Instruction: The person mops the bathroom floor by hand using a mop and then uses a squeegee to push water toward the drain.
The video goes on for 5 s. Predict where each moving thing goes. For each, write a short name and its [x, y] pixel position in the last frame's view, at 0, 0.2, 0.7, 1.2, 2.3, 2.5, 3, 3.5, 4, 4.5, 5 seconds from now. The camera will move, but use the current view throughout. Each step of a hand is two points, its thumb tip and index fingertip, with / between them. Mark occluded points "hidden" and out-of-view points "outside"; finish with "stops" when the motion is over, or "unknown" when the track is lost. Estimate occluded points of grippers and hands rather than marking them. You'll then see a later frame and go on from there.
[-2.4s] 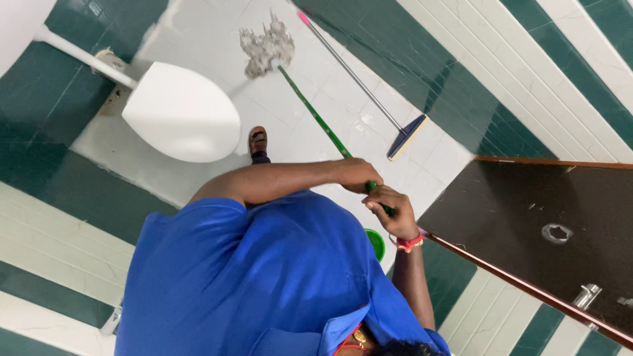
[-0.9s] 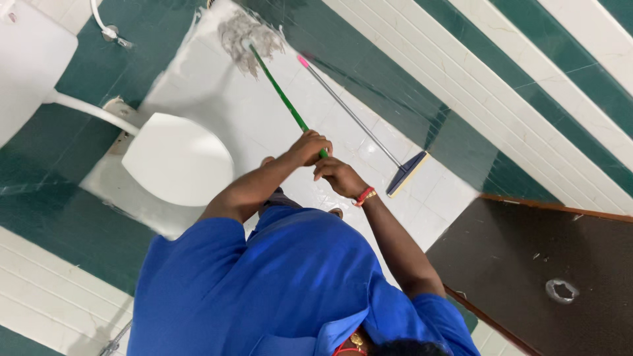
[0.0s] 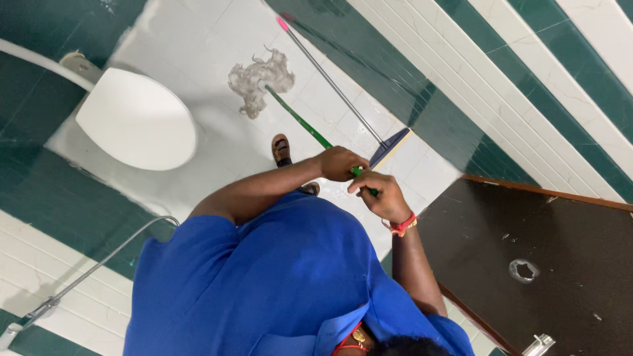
string mop with green handle: [295, 116] [277, 91] [230, 44] [271, 122] [234, 86] [228, 77] [296, 149] [342, 182] [276, 132] [261, 134] [354, 189]
left hand: [358, 178]/[363, 173] [344, 148]/[346, 142] [283, 107]/[288, 99] [354, 171]/[355, 162] [307, 127]/[307, 116] [302, 124]/[301, 113] [386, 178]/[386, 169] [441, 198]/[439, 189] [364, 142]/[361, 136] [348, 156]/[339, 151] [468, 196]/[461, 188]
right hand: [364, 191]/[351, 189] [342, 162]/[332, 163] [299, 129]/[285, 136] [377, 199]/[365, 204] [312, 139]/[306, 150] [312, 138]/[302, 150] [405, 204]/[399, 214] [460, 217]/[445, 225] [371, 167]/[369, 175] [361, 180]/[357, 191] [511, 222]/[495, 230]

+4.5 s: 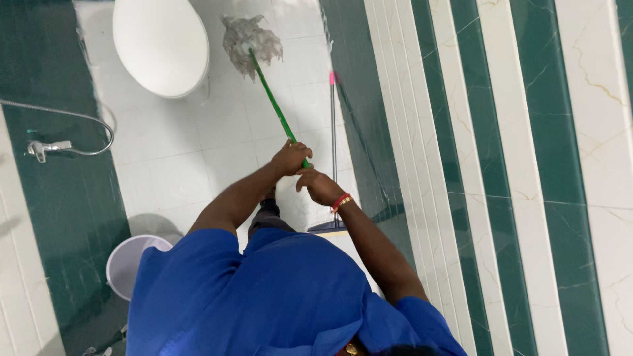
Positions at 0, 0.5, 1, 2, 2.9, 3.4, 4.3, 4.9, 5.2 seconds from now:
string mop with green handle: [269, 94] [303, 183] [301, 179] [280, 140] [312, 205] [264, 127] [336, 244] [281, 197] [255, 168]
left hand: [310, 167]/[307, 159] [369, 251]/[368, 244] [362, 240]/[365, 235] [321, 209]/[321, 202] [368, 261]/[372, 254] [300, 184]/[299, 179] [411, 277]/[408, 267] [347, 228]/[346, 218] [311, 198]/[311, 189]
right hand: [310, 183]/[301, 188] [387, 275]/[375, 272] [373, 263]/[360, 261] [338, 238]/[324, 244] [376, 284]/[369, 287] [298, 206]/[291, 211] [432, 318]/[426, 321] [349, 260]/[345, 264] [312, 227]/[304, 233]

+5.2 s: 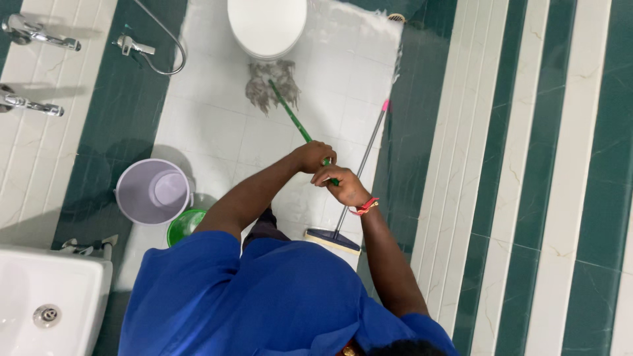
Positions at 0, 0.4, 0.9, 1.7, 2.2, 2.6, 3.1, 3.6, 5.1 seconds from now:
string mop with green handle: [294, 119] [289, 151] [309, 213] [247, 116] [267, 151] [308, 205] [281, 171] [216, 98] [229, 162]
left hand: [328, 169]/[331, 162] [328, 204]/[330, 198] [380, 262]/[386, 250] [290, 168]/[290, 164] [313, 212]/[314, 204] [387, 261]/[391, 252] [348, 228]/[349, 216] [263, 163]/[264, 152] [300, 225]/[303, 214]
right hand: [327, 184]/[318, 185] [325, 227]/[318, 227] [396, 290]/[382, 289] [280, 189]/[277, 194] [320, 242]/[311, 248] [404, 279]/[392, 282] [346, 235]/[334, 238] [267, 178]/[249, 182] [285, 239]/[278, 244]

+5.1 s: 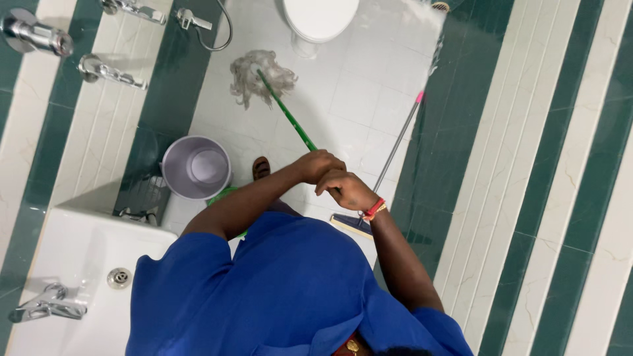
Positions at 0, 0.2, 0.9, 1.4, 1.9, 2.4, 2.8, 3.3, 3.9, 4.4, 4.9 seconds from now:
string mop with green handle: [284, 110] [253, 76] [294, 128] [305, 146] [246, 91] [254, 88] [287, 145] [286, 151] [234, 62] [226, 113] [203, 143]
left hand: [338, 184]/[342, 175] [296, 148]/[298, 140] [347, 201]/[350, 193] [378, 217]/[381, 202] [312, 156]/[313, 149] [299, 155]/[302, 146] [359, 214]/[367, 205] [351, 220]/[358, 208] [280, 123]/[279, 115] [267, 179]/[260, 175] [214, 242]/[209, 231]
right hand: [326, 190]/[319, 193] [292, 158]/[282, 164] [357, 220]/[347, 222] [386, 220]/[373, 221] [309, 170]/[298, 175] [303, 177]/[291, 183] [372, 234]/[364, 239] [350, 229]/[341, 236] [267, 144]/[259, 151] [268, 163]/[255, 148] [209, 200]/[194, 193]

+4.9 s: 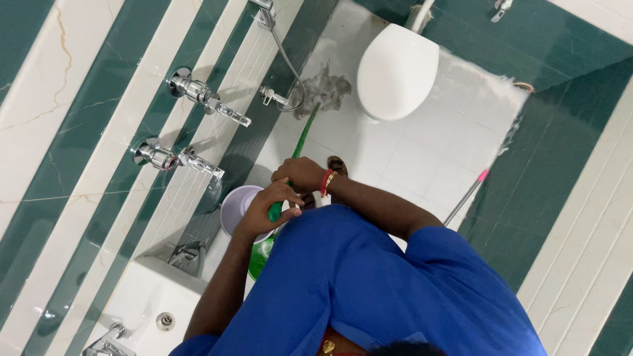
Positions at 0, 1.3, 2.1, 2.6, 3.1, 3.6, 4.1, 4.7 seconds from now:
string mop with green handle: [304, 135] [325, 72] [282, 210] [296, 177] [323, 104] [332, 79] [309, 156] [301, 207]
left hand: [300, 214]/[298, 205] [322, 150]/[320, 143] [247, 315]/[250, 306] [265, 253]/[275, 247] [311, 166]/[320, 163] [327, 153]/[334, 152] [280, 250]/[290, 244] [254, 267]/[260, 264]
right hand: [286, 190]/[276, 182] [314, 131]/[311, 130] [252, 284]/[240, 282] [268, 246]/[259, 238] [304, 166]/[303, 163] [323, 144]/[316, 135] [278, 219]/[281, 215] [251, 250]/[257, 239]

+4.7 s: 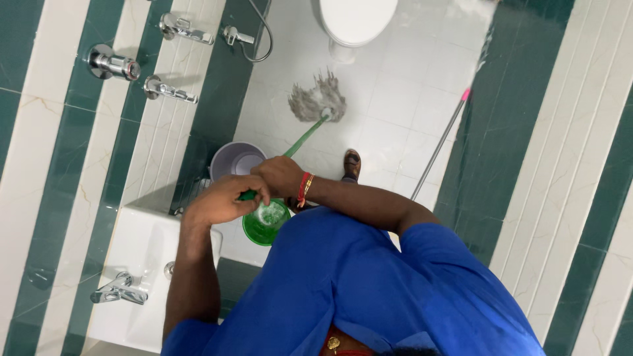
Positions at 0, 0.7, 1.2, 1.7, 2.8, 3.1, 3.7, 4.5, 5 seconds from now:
string mop with green handle: [302, 140] [411, 50] [421, 53] [372, 95] [414, 54] [423, 46] [397, 79] [390, 92] [441, 52]
left hand: [259, 203]/[266, 200] [379, 116]/[382, 117] [391, 122]/[388, 126] [312, 166]/[317, 169] [377, 106]/[384, 112] [386, 107]/[391, 111] [332, 137]/[335, 141] [333, 123]/[339, 128] [396, 91]/[398, 96]
right hand: [257, 193]/[262, 182] [371, 99]/[374, 102] [388, 108]/[385, 104] [318, 152]/[318, 146] [380, 101]/[375, 96] [390, 101]/[386, 89] [337, 133]/[336, 117] [336, 122]/[333, 111] [395, 89]/[393, 79]

